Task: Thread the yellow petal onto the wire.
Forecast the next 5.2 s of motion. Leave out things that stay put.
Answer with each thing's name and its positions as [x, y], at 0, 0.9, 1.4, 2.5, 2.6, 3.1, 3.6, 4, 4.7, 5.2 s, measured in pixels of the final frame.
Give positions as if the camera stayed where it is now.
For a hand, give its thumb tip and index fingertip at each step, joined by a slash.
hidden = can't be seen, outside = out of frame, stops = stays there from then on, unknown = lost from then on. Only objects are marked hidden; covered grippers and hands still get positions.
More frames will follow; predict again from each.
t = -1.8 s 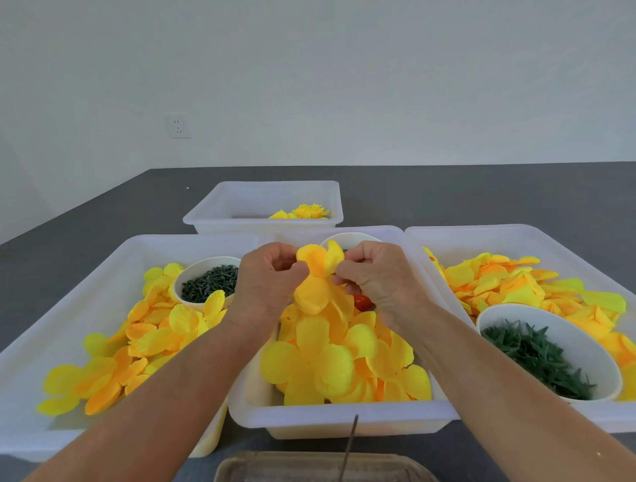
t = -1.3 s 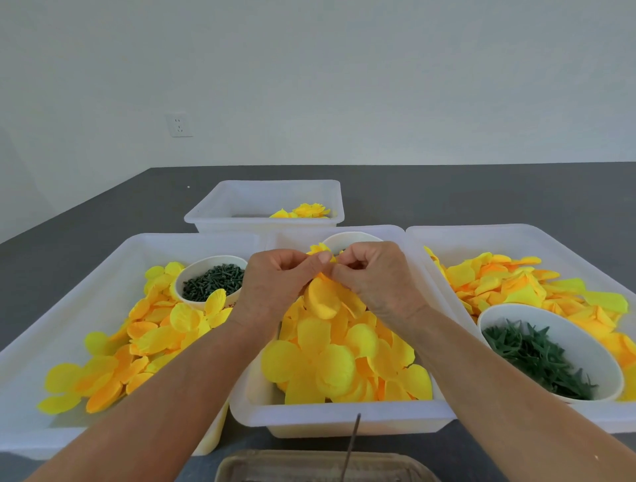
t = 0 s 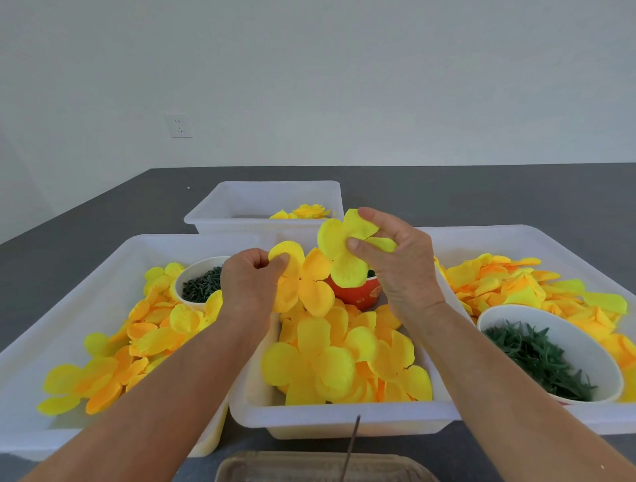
stack of rounded yellow fabric petals: [300, 278] [310, 255] [318, 267] [332, 265] [327, 262] [333, 270] [323, 255] [314, 286] [323, 273] [315, 266]
rounded yellow four-lobed petal: [350, 245] [327, 322] [327, 322] hidden hidden hidden hidden hidden hidden hidden
left hand: [286, 253]/[283, 267] [306, 252]/[307, 253] [323, 265]/[320, 264] [310, 235]/[327, 253] [300, 231]/[319, 252] [331, 264]/[326, 269] [291, 232]/[311, 254] [306, 271]/[316, 263] [313, 256]/[297, 276] [306, 247]/[280, 272]
right hand: [347, 236]/[360, 203] [309, 262]/[310, 289] [324, 260]/[329, 252] [345, 232]/[338, 243] [345, 229]/[336, 236] [339, 237]/[366, 261] [333, 247]/[335, 242] [340, 241]/[338, 234] [331, 249]/[341, 264] [330, 256]/[325, 258]

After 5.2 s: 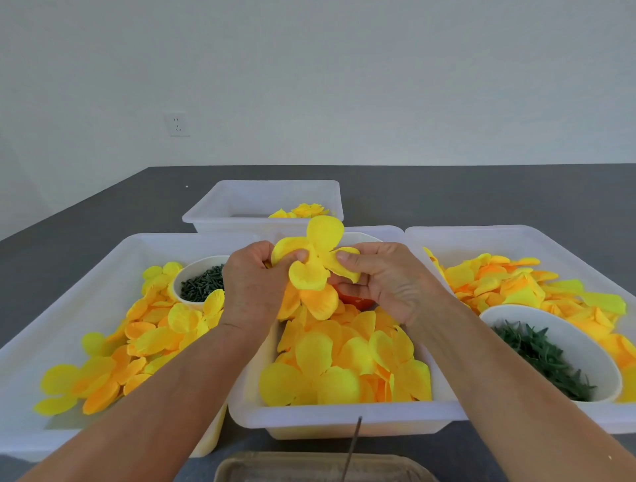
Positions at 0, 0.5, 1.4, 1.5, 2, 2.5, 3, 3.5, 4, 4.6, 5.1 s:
stack of rounded yellow fabric petals: [314, 265] [327, 267] [323, 259] [326, 258] [326, 253] [330, 277] [310, 262] [304, 257] [282, 246] [305, 244] [304, 254]
rounded yellow four-lobed petal: hidden hidden hidden hidden hidden hidden [353, 247] [375, 242] [390, 240] [348, 318] [348, 318]
left hand: [306, 247]/[279, 271] [311, 247]/[307, 265] [325, 269]/[312, 272] [328, 273]/[319, 271] [319, 267]/[318, 256] [350, 271]/[344, 264] [292, 245]/[284, 270] [283, 241]/[275, 266] [248, 226]/[253, 258] [270, 234]/[278, 255] [290, 240]/[299, 251]
right hand: [330, 255]/[325, 258] [342, 244]/[354, 266] [313, 254]/[328, 276] [329, 254]/[330, 272] [330, 253]/[329, 266] [326, 242]/[340, 268] [344, 247]/[346, 241] [366, 236]/[374, 230] [390, 232]/[393, 247] [343, 230]/[347, 279] [358, 238]/[362, 250]

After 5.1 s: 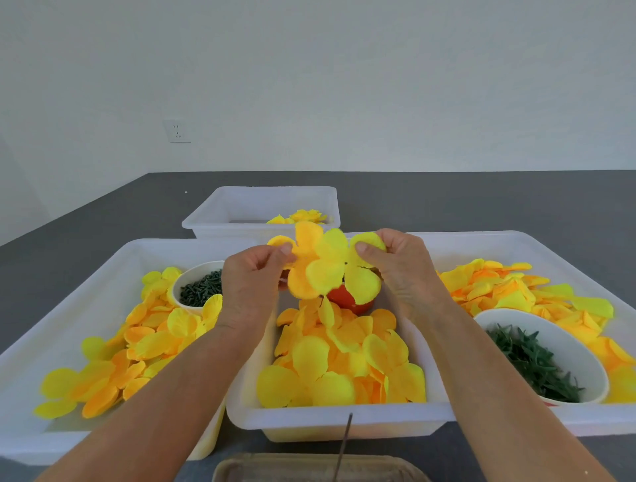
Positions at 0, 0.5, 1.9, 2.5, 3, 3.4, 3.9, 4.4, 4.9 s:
stack of rounded yellow fabric petals: [301, 259] [281, 250] [310, 298] hidden hidden hidden hidden hidden hidden
rounded yellow four-lobed petal: [346, 264] [351, 288] [357, 326] hidden hidden hidden hidden hidden hidden
stack of pointed yellow fabric petals: hidden hidden hidden hidden hidden hidden [488, 259] [458, 245] [421, 268]
left hand: [288, 246]/[296, 257] [263, 253]/[263, 244] [294, 282]/[290, 266] [324, 271]/[306, 291] [401, 245]/[395, 256] [407, 264]/[407, 273] [405, 256]/[409, 257] [434, 242]/[423, 224] [415, 259]/[409, 235]
right hand: [353, 244]/[358, 255] [345, 279]/[340, 262] [341, 279]/[330, 272] [387, 268]/[385, 273] [498, 252]/[497, 254] [472, 280]/[491, 288] [501, 227]/[501, 215] [481, 222]/[495, 202] [430, 259]/[427, 246]

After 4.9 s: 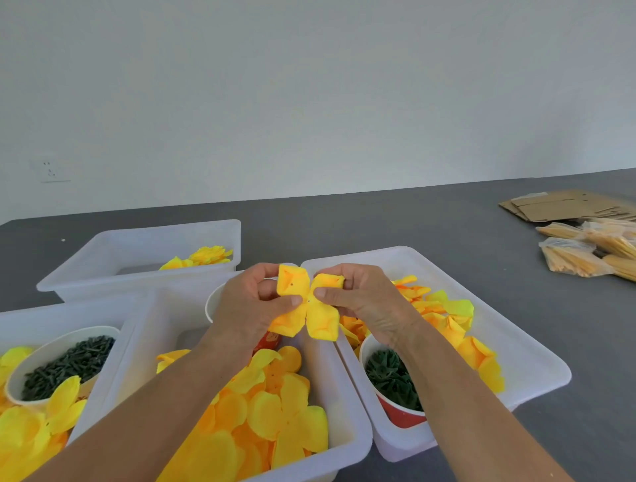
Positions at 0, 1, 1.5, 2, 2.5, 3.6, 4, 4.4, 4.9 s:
stack of pointed yellow fabric petals: [308, 301] [308, 304] [301, 286] [296, 304] [301, 307] [295, 276] [295, 271] [292, 267] [294, 265]
left hand: [301, 293]/[292, 269] [276, 307]/[287, 300] [310, 292]/[282, 254] [289, 289]/[285, 285] [294, 298]/[282, 308] [278, 305]/[284, 302] [284, 281]/[256, 270] [281, 279]/[287, 283] [282, 280]/[289, 283]
right hand: [315, 291]/[313, 277] [303, 276]/[328, 304] [318, 291]/[323, 266] [305, 282]/[295, 288] [302, 285]/[321, 302] [299, 292]/[299, 303] [303, 303]/[297, 305] [301, 288]/[301, 288] [313, 284]/[304, 285]

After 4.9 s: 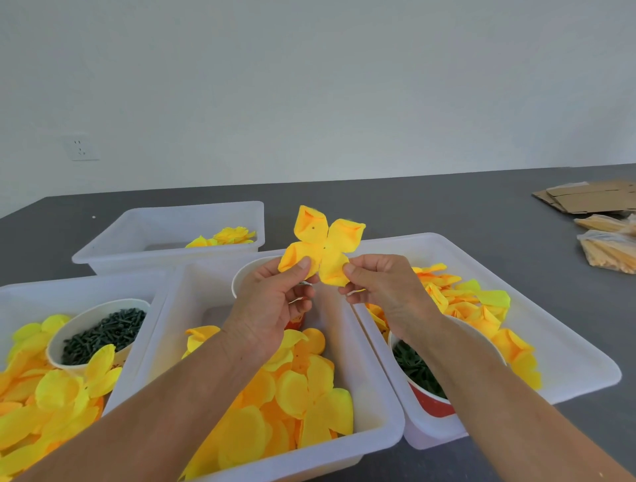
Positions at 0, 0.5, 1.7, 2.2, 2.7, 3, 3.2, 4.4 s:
stack of pointed yellow fabric petals: [324, 245] [327, 257] [315, 272] [293, 269] [329, 262] [324, 271] [327, 271] [338, 267]
pointed lemon-yellow petal: hidden hidden [348, 282] [382, 251] [401, 257] [393, 253] [385, 257] hidden
left hand: [311, 260]/[319, 264] [310, 264]/[289, 230] [295, 258]/[308, 267] [277, 254]/[285, 276] [317, 256]/[325, 256] [311, 268]/[321, 267] [313, 263]/[326, 266] [339, 286]/[343, 256]
right hand: [341, 266]/[332, 267] [336, 267]/[344, 277] [344, 269]/[361, 278] [385, 256]/[386, 254] [394, 241]/[394, 253] [397, 254]/[403, 235] [402, 262]/[411, 228] [349, 274]/[330, 270]

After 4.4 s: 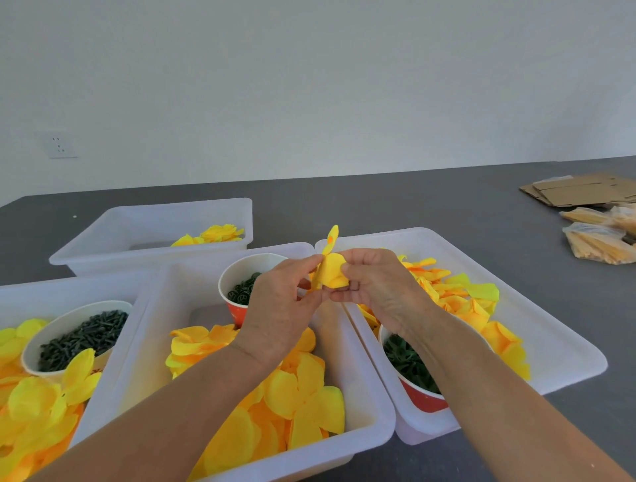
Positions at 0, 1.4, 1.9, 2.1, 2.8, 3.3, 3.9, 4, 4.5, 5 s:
stack of pointed yellow fabric petals: [327, 263] [324, 268] [303, 270] [297, 271] [314, 266] [327, 270] [335, 282] [336, 284] [336, 264] [330, 266]
pointed lemon-yellow petal: hidden hidden [355, 256] [358, 251] [391, 242] hidden hidden hidden hidden hidden
left hand: [329, 283]/[332, 252] [309, 262]/[319, 268] [291, 265]/[299, 266] [284, 265]/[290, 269] [298, 262]/[305, 256] [310, 259]/[318, 254] [326, 268]/[327, 261] [326, 275]/[329, 262] [325, 282]/[334, 275] [335, 276]/[334, 256]
right hand: [338, 270]/[319, 267] [324, 262]/[336, 274] [369, 252]/[372, 242] [374, 243]/[371, 231] [397, 226]/[396, 227] [342, 240]/[342, 247] [333, 252]/[321, 258] [334, 251]/[330, 264] [329, 249]/[333, 278] [328, 255]/[350, 278]

